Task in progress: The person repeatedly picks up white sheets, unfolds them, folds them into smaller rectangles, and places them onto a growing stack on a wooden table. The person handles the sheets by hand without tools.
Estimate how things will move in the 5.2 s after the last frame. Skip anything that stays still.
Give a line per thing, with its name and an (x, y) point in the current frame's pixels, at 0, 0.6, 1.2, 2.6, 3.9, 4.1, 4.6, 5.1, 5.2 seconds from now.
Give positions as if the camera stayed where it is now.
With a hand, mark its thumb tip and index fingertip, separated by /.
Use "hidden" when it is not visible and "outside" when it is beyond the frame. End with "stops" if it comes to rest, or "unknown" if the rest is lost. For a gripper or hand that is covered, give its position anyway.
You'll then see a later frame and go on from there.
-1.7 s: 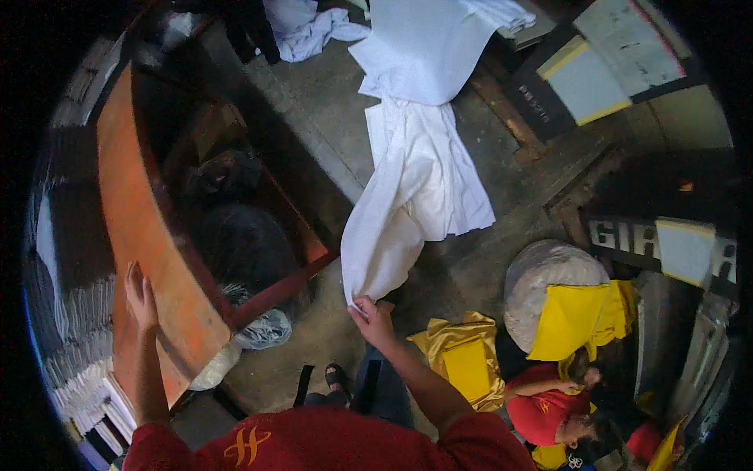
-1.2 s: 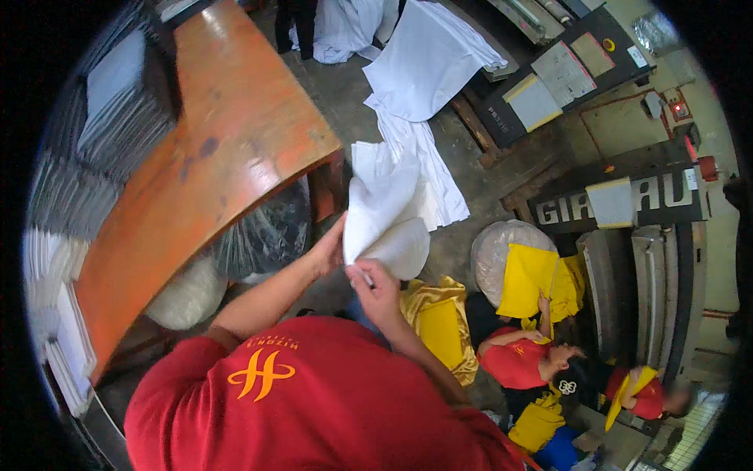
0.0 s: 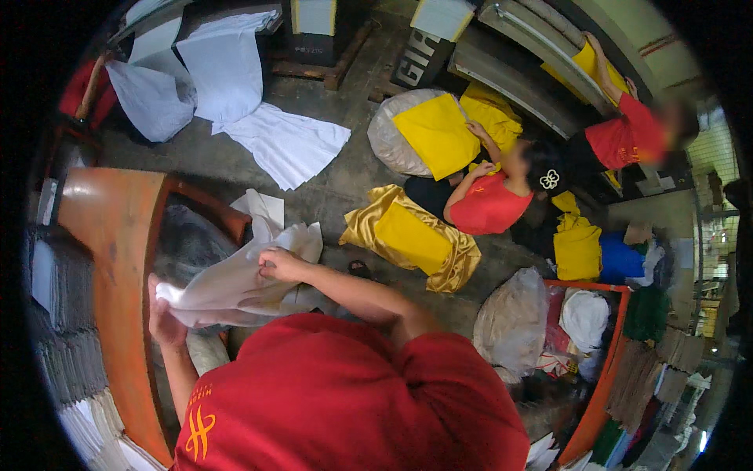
off-white cloth sheet: (247, 277) (308, 245) (287, 273) (328, 309) (339, 336) (335, 292) stops
left hand: (159, 300)/(159, 272) (318, 270)/(314, 256) (240, 265)/(232, 257) (416, 401)/(403, 394) (368, 346)/(364, 336) (372, 357)/(363, 347) (397, 380)/(392, 377) (385, 367)/(381, 363) (384, 366)/(379, 362)
right hand: (261, 272)/(263, 263) (316, 253)/(314, 247) (378, 283)/(375, 275) (432, 390)/(431, 383) (399, 351)/(386, 342) (391, 322)/(387, 315) (416, 296)/(418, 291) (370, 285)/(368, 279) (370, 286)/(368, 281)

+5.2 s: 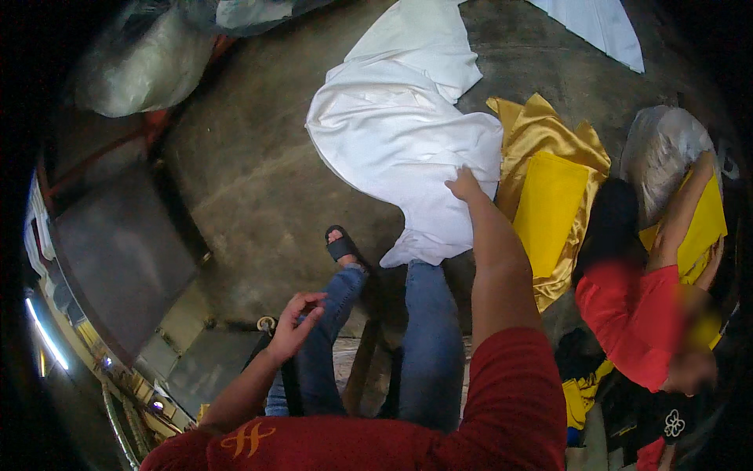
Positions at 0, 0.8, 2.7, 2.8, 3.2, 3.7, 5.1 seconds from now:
left hand: (319, 313)/(322, 298) (329, 283)/(327, 259) unknown
right hand: (444, 182)/(450, 174) (419, 186)/(428, 180) (232, 441)/(217, 432) outside unknown

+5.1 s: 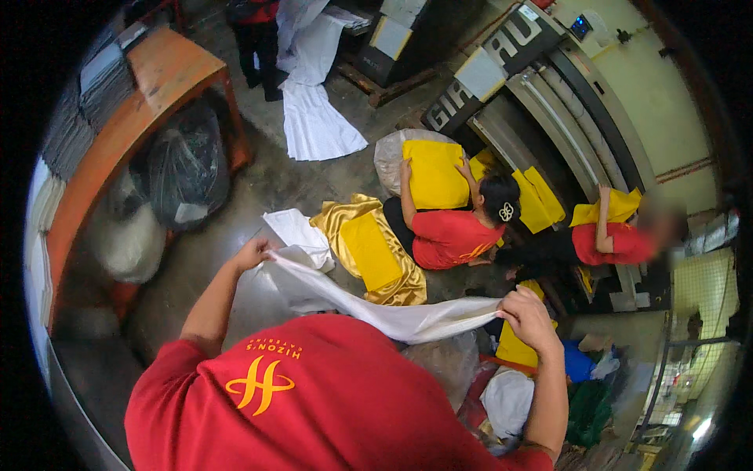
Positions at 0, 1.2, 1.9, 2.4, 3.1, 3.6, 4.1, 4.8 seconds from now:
off-white cloth sheet: (365, 306) (321, 237) (289, 257) (249, 275) (160, 286) (115, 253) (151, 175) (117, 160)
left hand: (274, 259)/(272, 252) (288, 229)/(304, 225) (229, 262)/(239, 252) (201, 280)/(212, 263) unknown
right hand: (509, 312)/(512, 308) (328, 240)/(325, 239) (298, 235)/(296, 233) (258, 261)/(254, 255) (282, 186)/(279, 182) (263, 90)/(264, 82) (257, 7)/(261, 6) (171, 55)/(170, 55)

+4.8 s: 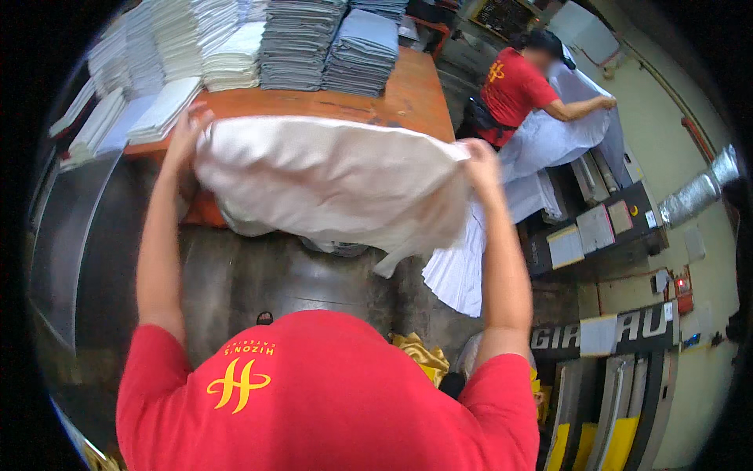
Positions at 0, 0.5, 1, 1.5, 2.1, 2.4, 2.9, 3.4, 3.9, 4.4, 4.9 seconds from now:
off-white cloth sheet: (335, 183) (142, 235) hidden hidden hidden hidden hidden hidden hidden hidden hidden
white cloth sheet: (459, 271) (459, 271) (459, 271) (459, 271) (459, 271) (459, 271) (459, 271) (458, 271) (492, 263) (507, 247) (473, 276)
left hand: (211, 124)/(211, 110) (123, 194)/(121, 178) (146, 128)/(140, 118) (391, 188)/(400, 175) (422, 174)/(409, 154) (402, 174)/(394, 148) (401, 163)/(378, 142) (425, 159)/(396, 145) (405, 168)/(386, 145) (447, 264)/(469, 260) (379, 278)/(388, 271)
right hand: (458, 151)/(457, 147) (183, 217)/(183, 210) (492, 328)/(527, 331) (535, 380)/(540, 379) (437, 336)/(436, 337) (447, 327)/(444, 332) (449, 311)/(448, 311) (441, 301)/(442, 302) (467, 281)/(469, 280) (462, 264)/(459, 260) (504, 303)/(507, 294)

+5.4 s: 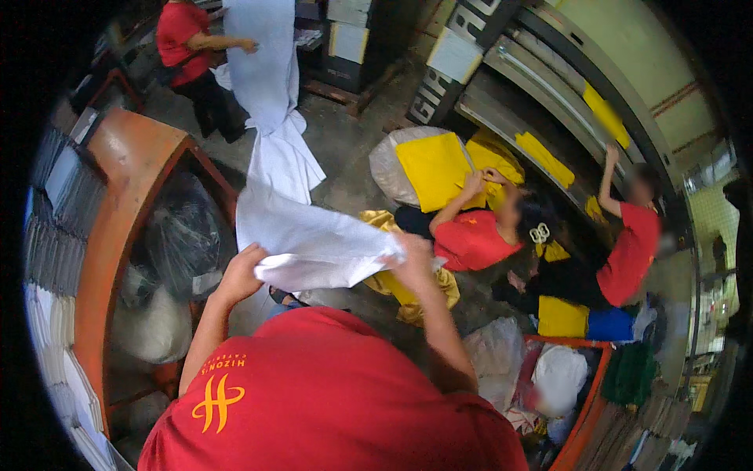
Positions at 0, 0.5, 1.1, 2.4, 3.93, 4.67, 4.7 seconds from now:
white cloth sheet: (300, 230) (309, 271) (214, 364) (231, 335) (261, 421) (229, 350) (230, 350)
left hand: (263, 272)/(265, 265) (275, 312)/(272, 301) (289, 404)/(290, 394) (178, 345)/(187, 325) (328, 363)/(325, 346) (123, 391)/(121, 390) (123, 400)/(121, 400)
right hand: (381, 258)/(391, 231) (320, 330)/(320, 320) (313, 428)/(306, 422) (166, 456)/(154, 442) outside (423, 230)/(420, 229) (410, 227)/(408, 226)

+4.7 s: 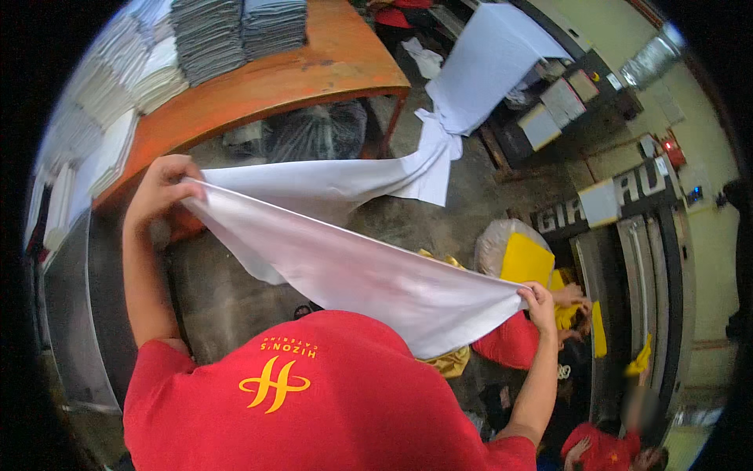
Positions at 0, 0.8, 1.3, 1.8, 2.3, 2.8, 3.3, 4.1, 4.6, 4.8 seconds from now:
white cloth sheet: (353, 259) (225, 303) (197, 288) (293, 268) (347, 246) (348, 173) (354, 223) (462, 242) (456, 215) (430, 209)
left hand: (203, 192)/(198, 190) (122, 359)/(104, 350) (50, 310)/(46, 296) (249, 260)/(255, 253) (358, 205)/(354, 188) (254, 126)/(249, 116) (227, 175)/(229, 167) (376, 300)/(377, 298) (363, 282)/(360, 282) (313, 241)/(313, 239)
right hand: (523, 291)/(520, 290) (263, 274)/(254, 272) (330, 205)/(330, 203) (350, 279)/(357, 270) (386, 281)/(375, 268) (718, 222)/(723, 226) (640, 157)/(649, 159) (665, 70)/(661, 60) (664, 60)/(662, 52) (642, 78)/(642, 75)

